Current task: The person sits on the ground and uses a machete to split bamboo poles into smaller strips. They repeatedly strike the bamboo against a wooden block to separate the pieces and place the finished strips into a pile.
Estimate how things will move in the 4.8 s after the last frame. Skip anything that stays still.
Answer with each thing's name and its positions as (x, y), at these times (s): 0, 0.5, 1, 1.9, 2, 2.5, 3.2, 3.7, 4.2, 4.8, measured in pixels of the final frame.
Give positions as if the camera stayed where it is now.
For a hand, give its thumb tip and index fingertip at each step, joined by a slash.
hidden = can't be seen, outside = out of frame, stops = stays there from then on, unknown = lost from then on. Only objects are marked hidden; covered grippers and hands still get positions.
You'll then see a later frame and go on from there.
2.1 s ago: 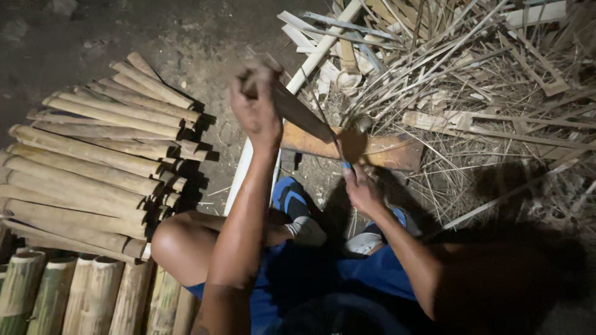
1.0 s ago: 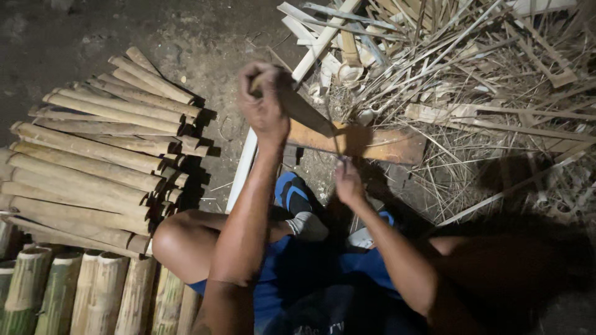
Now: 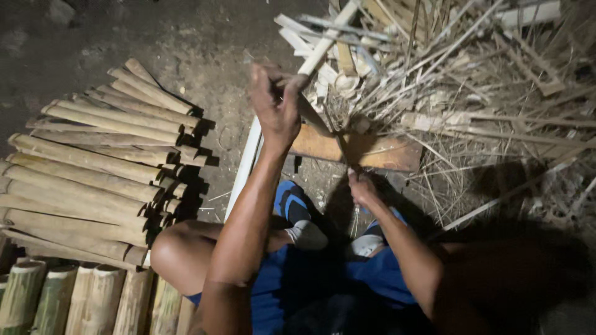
machete with blue handle: (340, 142) (329, 122) (426, 147) (349, 145) (346, 145) (348, 140) (328, 119) (327, 104) (349, 139) (214, 170)
split bamboo slat: (307, 112) (299, 90) (273, 94) (294, 86) (295, 91) (297, 117) (304, 92) (302, 84) (272, 100) (112, 172)
left hand: (298, 71)/(292, 74) (286, 68)/(265, 46) (311, 113)/(300, 98) (318, 94)/(315, 87) (299, 81)/(299, 78) (268, 78)/(279, 91) (309, 80)/(282, 59) (305, 52)/(266, 41) (298, 105)/(284, 93) (165, 189)/(149, 197)
right hand: (348, 166)/(350, 175) (340, 165)/(344, 156) (433, 144)/(434, 150) (356, 170)/(361, 171) (352, 168)/(356, 166) (354, 160)/(358, 163) (347, 164)/(345, 168) (350, 153)/(350, 154) (355, 161)/(356, 174) (246, 186)/(256, 196)

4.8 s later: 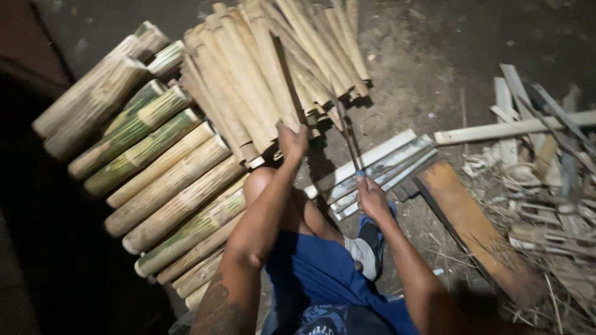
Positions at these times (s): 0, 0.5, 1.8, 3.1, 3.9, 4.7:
machete with blue handle: (350, 141) (369, 138) outside outside outside (525, 218)
split bamboo slat: (361, 163) (361, 163) (561, 195) outside outside (554, 236)
left hand: (304, 123)/(286, 117) (322, 131)/(316, 124) (550, 217)/(590, 173) (583, 271)/outside outside (573, 166)/(542, 157)
right hand: (362, 176)/(359, 189) (370, 173)/(375, 180) (565, 292)/outside outside outside (518, 274)/(534, 269)

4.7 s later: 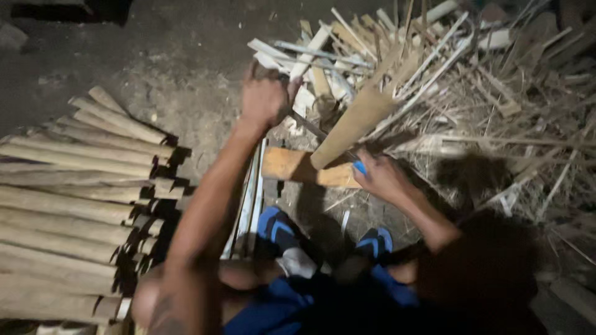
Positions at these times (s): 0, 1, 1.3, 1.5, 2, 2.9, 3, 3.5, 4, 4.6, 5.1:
machete with blue handle: (321, 136) (331, 144) (324, 169) (322, 153) (316, 156) (317, 149) (306, 137) (308, 137) (305, 147) (292, 128) (317, 156)
split bamboo slat: (352, 126) (306, 78) (293, 100) (283, 94) (275, 96) (273, 127) (281, 134) (286, 140) (279, 132) (282, 130) (271, 132)
left hand: (298, 84)/(286, 90) (312, 70)/(301, 42) (304, 81)/(290, 54) (286, 86)/(271, 58) (280, 82)/(265, 56) (246, 89)/(244, 79) (266, 103)/(264, 97) (274, 118)/(274, 116) (252, 101)/(255, 92) (271, 98)/(256, 105) (250, 99)/(234, 96)
right hand: (359, 171)/(364, 157) (337, 162)/(344, 148) (323, 178)/(329, 165) (331, 168)/(340, 153) (322, 168)/(331, 151) (334, 186)/(338, 185) (334, 187)/(332, 191) (329, 182)/(331, 185) (317, 181)/(321, 175) (306, 178)/(305, 183) (326, 174)/(327, 183)

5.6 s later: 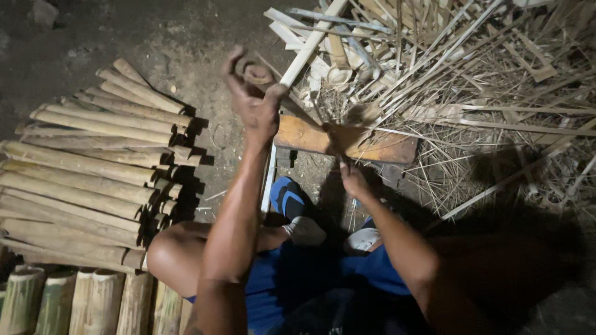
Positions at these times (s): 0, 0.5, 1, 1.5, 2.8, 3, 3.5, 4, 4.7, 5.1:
machete with blue handle: (332, 141) (338, 161) (334, 143) (298, 130) (338, 141) (319, 114) (342, 141) (249, 156) (250, 160) (262, 143)
split bamboo slat: (291, 104) (255, 75) (280, 90) (280, 118) (295, 107) (292, 101) (258, 110) (125, 169) (39, 186) (39, 186)
left hand: (284, 90)/(253, 70) (258, 77)/(234, 70) (293, 99)/(288, 93) (237, 85)/(255, 90) (294, 83)/(257, 63) (290, 72)/(253, 66) (292, 109)/(281, 102) (217, 176)/(204, 180) (236, 178)/(231, 183) (258, 181)/(251, 175)
right hand: (342, 163)/(342, 169) (342, 167)/(344, 176) (346, 170)/(346, 183) (328, 169)/(329, 172) (345, 161)/(348, 165) (342, 160)/(342, 163) (350, 160)/(352, 169) (280, 179)/(286, 191) (272, 184)/(281, 189) (284, 176)/(293, 181)

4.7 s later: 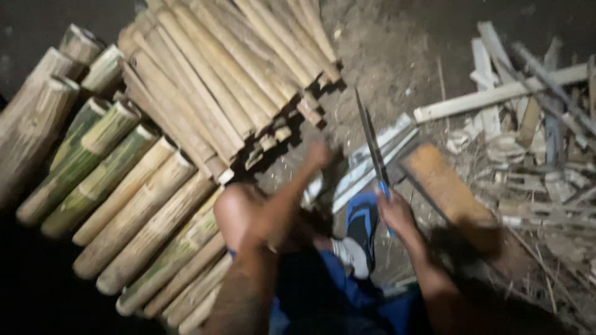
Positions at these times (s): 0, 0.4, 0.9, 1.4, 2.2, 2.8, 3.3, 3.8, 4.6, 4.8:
machete with blue handle: (374, 151) (401, 148) (554, 166) outside outside outside outside (576, 197) (479, 209) (470, 190)
split bamboo slat: (365, 156) (371, 155) (489, 107) outside outside outside outside outside (530, 244) outside
left hand: (336, 148)/(326, 148) (351, 166)/(348, 155) (471, 139)/(457, 98) (543, 240)/(593, 198) (535, 257)/(587, 218) (557, 262)/outside (560, 185)/outside outside (522, 167)/(525, 153) outside
right hand: (377, 188)/(378, 197) (396, 192)/(398, 201) (500, 227)/(502, 227) (582, 306)/outside (572, 318)/outside (585, 309)/outside outside (558, 262)/(581, 247) (470, 227)/(476, 222) (457, 211)/(462, 208)

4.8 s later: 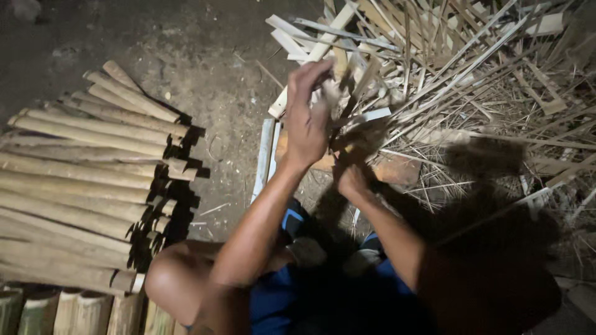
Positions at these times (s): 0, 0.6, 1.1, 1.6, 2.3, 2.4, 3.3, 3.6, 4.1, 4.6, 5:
machete with blue handle: (333, 149) (339, 145) (326, 142) (324, 147) (348, 165) (358, 157) (339, 156) (311, 115) (309, 126) (317, 128) (316, 142)
split bamboo slat: (326, 98) (322, 78) (292, 98) (290, 86) (286, 118) (286, 119) (310, 132) (307, 129) (301, 123) (305, 126) (302, 117)
left hand: (315, 98)/(319, 79) (328, 66)/(322, 37) (287, 84)/(277, 53) (294, 76)/(274, 45) (253, 71)/(252, 55) (250, 83)/(244, 68) (303, 109)/(298, 105) (295, 103)/(292, 98) (304, 108)/(294, 96) (303, 93)/(286, 91) (283, 83)/(274, 83)
right hand: (337, 169)/(340, 165) (338, 159)/(341, 156) (337, 174)/(335, 170) (335, 159)/(342, 151) (351, 193)/(359, 180) (359, 198)/(369, 183) (345, 187)/(352, 183) (329, 183)/(335, 178) (334, 185)/(332, 191) (338, 178)/(339, 176) (325, 171)/(327, 172)

